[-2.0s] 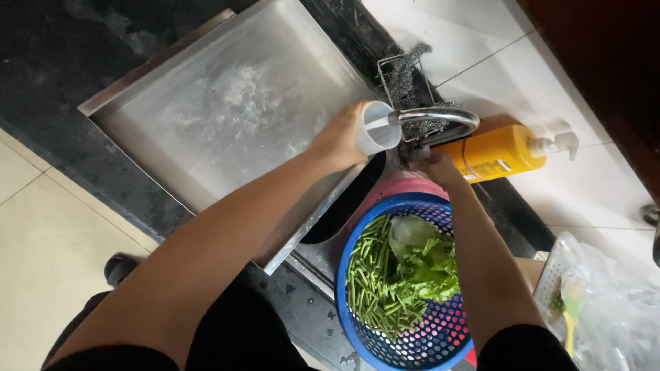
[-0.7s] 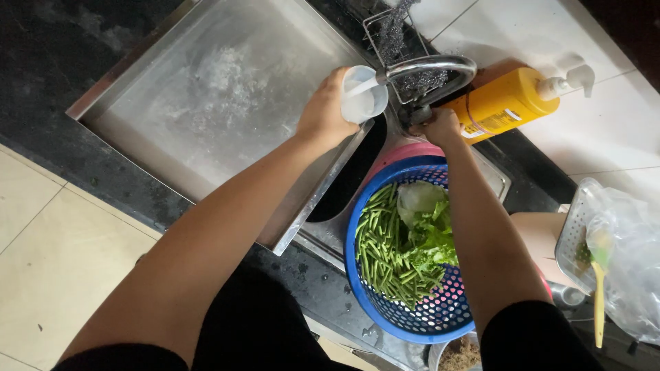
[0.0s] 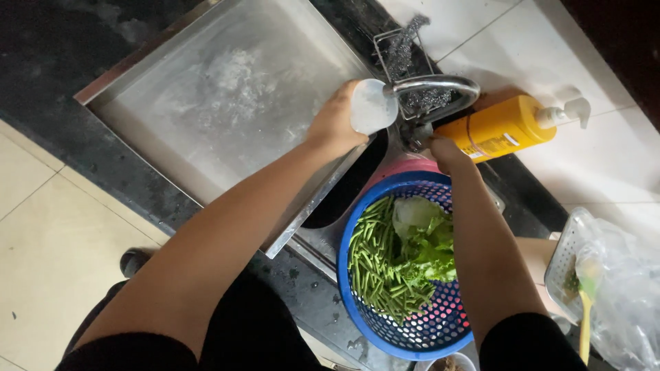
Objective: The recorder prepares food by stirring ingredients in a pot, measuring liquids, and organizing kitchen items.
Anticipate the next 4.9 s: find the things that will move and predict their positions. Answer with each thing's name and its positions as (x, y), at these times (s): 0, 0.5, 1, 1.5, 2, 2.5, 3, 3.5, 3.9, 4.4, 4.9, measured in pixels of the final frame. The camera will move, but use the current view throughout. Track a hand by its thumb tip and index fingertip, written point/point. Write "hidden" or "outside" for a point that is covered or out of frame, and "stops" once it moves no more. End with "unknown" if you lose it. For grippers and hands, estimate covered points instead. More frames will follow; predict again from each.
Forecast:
small translucent plastic measuring cup: (372, 106) (307, 123) outside hidden hidden hidden hidden hidden hidden hidden hidden
left hand: (366, 137)/(359, 80) (308, 160)/(286, 97) outside unknown
right hand: (425, 143)/(417, 138) (404, 153)/(398, 146) (24, 288)/(48, 287) outside outside unknown

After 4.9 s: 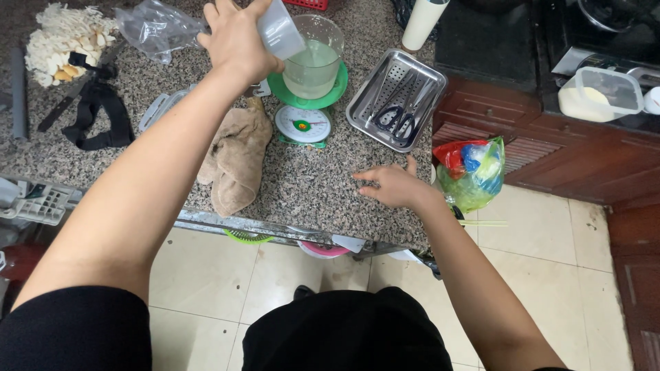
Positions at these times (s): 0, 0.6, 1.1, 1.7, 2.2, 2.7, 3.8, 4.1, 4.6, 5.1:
small translucent plastic measuring cup: (279, 31) (280, 32) (288, 25) (307, 22) (274, 66) (485, 256) outside outside outside outside
left hand: (279, 73)/(271, 2) (277, 71)/(273, 1) (265, 37)/outside (298, 26)/(325, 2) (302, 96)/(255, 47) (484, 282)/(493, 231) outside outside outside outside
right hand: (360, 192)/(354, 180) (360, 196)/(354, 183) (362, 198)/(358, 185) (366, 205)/(362, 191) (379, 246)/(381, 229) (443, 326)/(451, 310) outside outside outside outside

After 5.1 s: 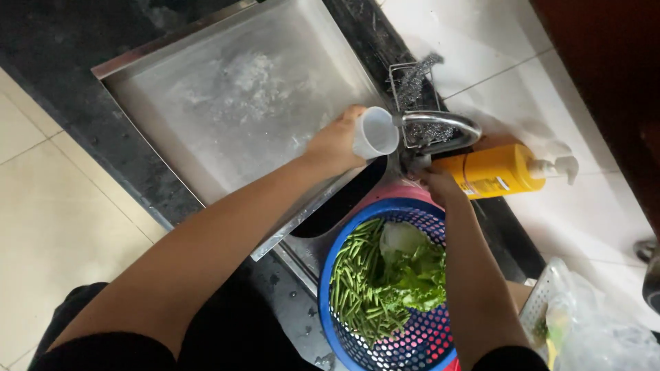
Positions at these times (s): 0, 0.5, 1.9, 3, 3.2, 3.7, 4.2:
small translucent plastic measuring cup: (376, 132) (379, 134) outside hidden hidden hidden hidden
left hand: (364, 163)/(361, 109) (370, 160)/(367, 110) outside unknown
right hand: (415, 170)/(411, 169) (416, 174)/(416, 165) outside outside outside unknown

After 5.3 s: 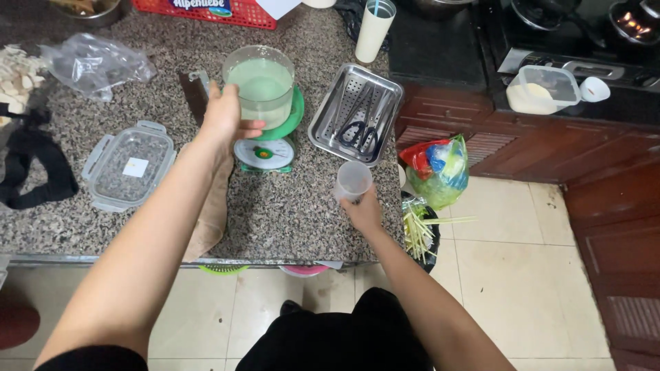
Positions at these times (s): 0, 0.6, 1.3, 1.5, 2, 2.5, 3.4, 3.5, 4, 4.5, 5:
small translucent plastic measuring cup: (353, 182) (328, 188) (328, 188) hidden hidden hidden hidden hidden hidden hidden hidden
clear glass jug: (260, 89) (245, 86) (473, 230) (550, 252) outside outside outside outside outside stops
pair of wooden chopsticks: hidden hidden hidden hidden (618, 24) (618, 24) (618, 24) (618, 24) (618, 24) outside outside
left hand: (232, 86)/(216, 80) (219, 94)/(228, 83) (453, 241)/(455, 229) (541, 261)/(534, 240) outside outside outside outside outside (558, 18)/outside outside
right hand: (341, 199)/(362, 178) (350, 224)/(379, 200) (487, 330)/(482, 318) (581, 351)/(573, 336) outside outside outside outside outside outside outside

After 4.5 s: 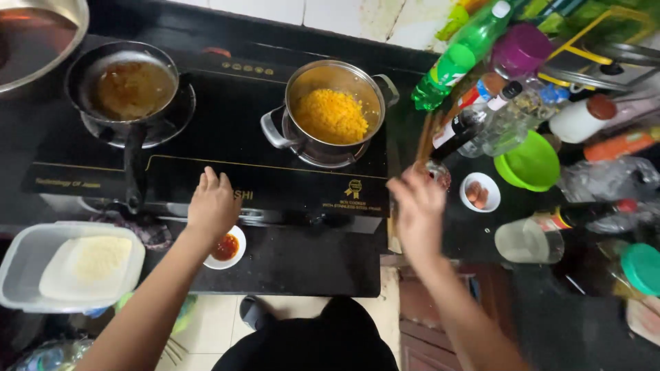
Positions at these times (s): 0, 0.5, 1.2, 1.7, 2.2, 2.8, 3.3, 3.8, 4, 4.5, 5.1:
pair of wooden chopsticks: (425, 144) (365, 158) (323, 158) (333, 132) (343, 108) (329, 113) (319, 102) (333, 115) (333, 100) (360, 98) (353, 97)
small steel pot with two handles: (333, 106) (333, 106) (312, 122) (315, 119) (313, 116) (309, 116) (306, 110) (300, 109) (299, 108) (296, 108) (296, 103)
left hand: (237, 196)/(223, 175) (233, 168)/(230, 160) (233, 168)/(229, 152) (235, 170)/(231, 150) (234, 171)/(228, 149) (230, 171)/(224, 148) (231, 168)/(231, 154) (227, 168)/(226, 156) stops
right hand: (400, 198)/(391, 185) (352, 157)/(346, 148) (313, 152)/(302, 141) (312, 129)/(301, 136) (310, 114)/(300, 118) (296, 124)/(284, 124) (292, 115)/(280, 116) (313, 116)/(296, 117) (309, 112)/(294, 112) (338, 96)/(329, 98) (329, 105)/(317, 106)

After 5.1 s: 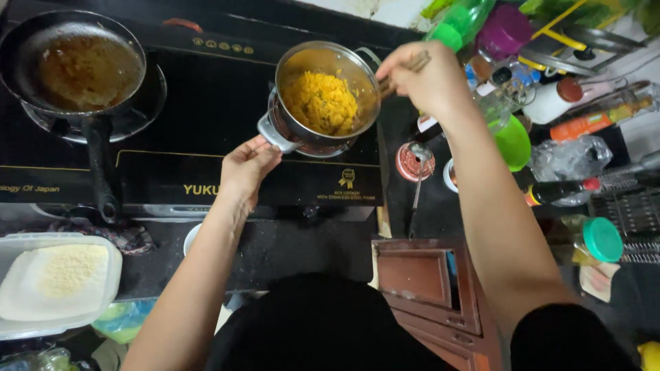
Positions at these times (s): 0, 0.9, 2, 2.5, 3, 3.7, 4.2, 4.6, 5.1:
pair of wooden chopsticks: (392, 82) (337, 39) (351, 37) (365, 30) (379, 51) (367, 67) (364, 70) (328, 82) (336, 82)
left hand: (272, 151)/(271, 139) (275, 153)/(271, 140) (276, 156)/(273, 142) (269, 156)/(266, 138) (269, 157)/(264, 138) (269, 151)/(258, 130) (269, 157)/(257, 132) (268, 156)/(253, 131) (271, 154)/(258, 128)
right hand: (391, 80)/(379, 81) (335, 19)/(323, 21) (354, 16)/outside (359, 24)/(353, 17) (371, 35)/(363, 35) (358, 56)/(349, 57) (356, 62)/(346, 67) (333, 93)/(325, 99) (332, 88)/(318, 93)

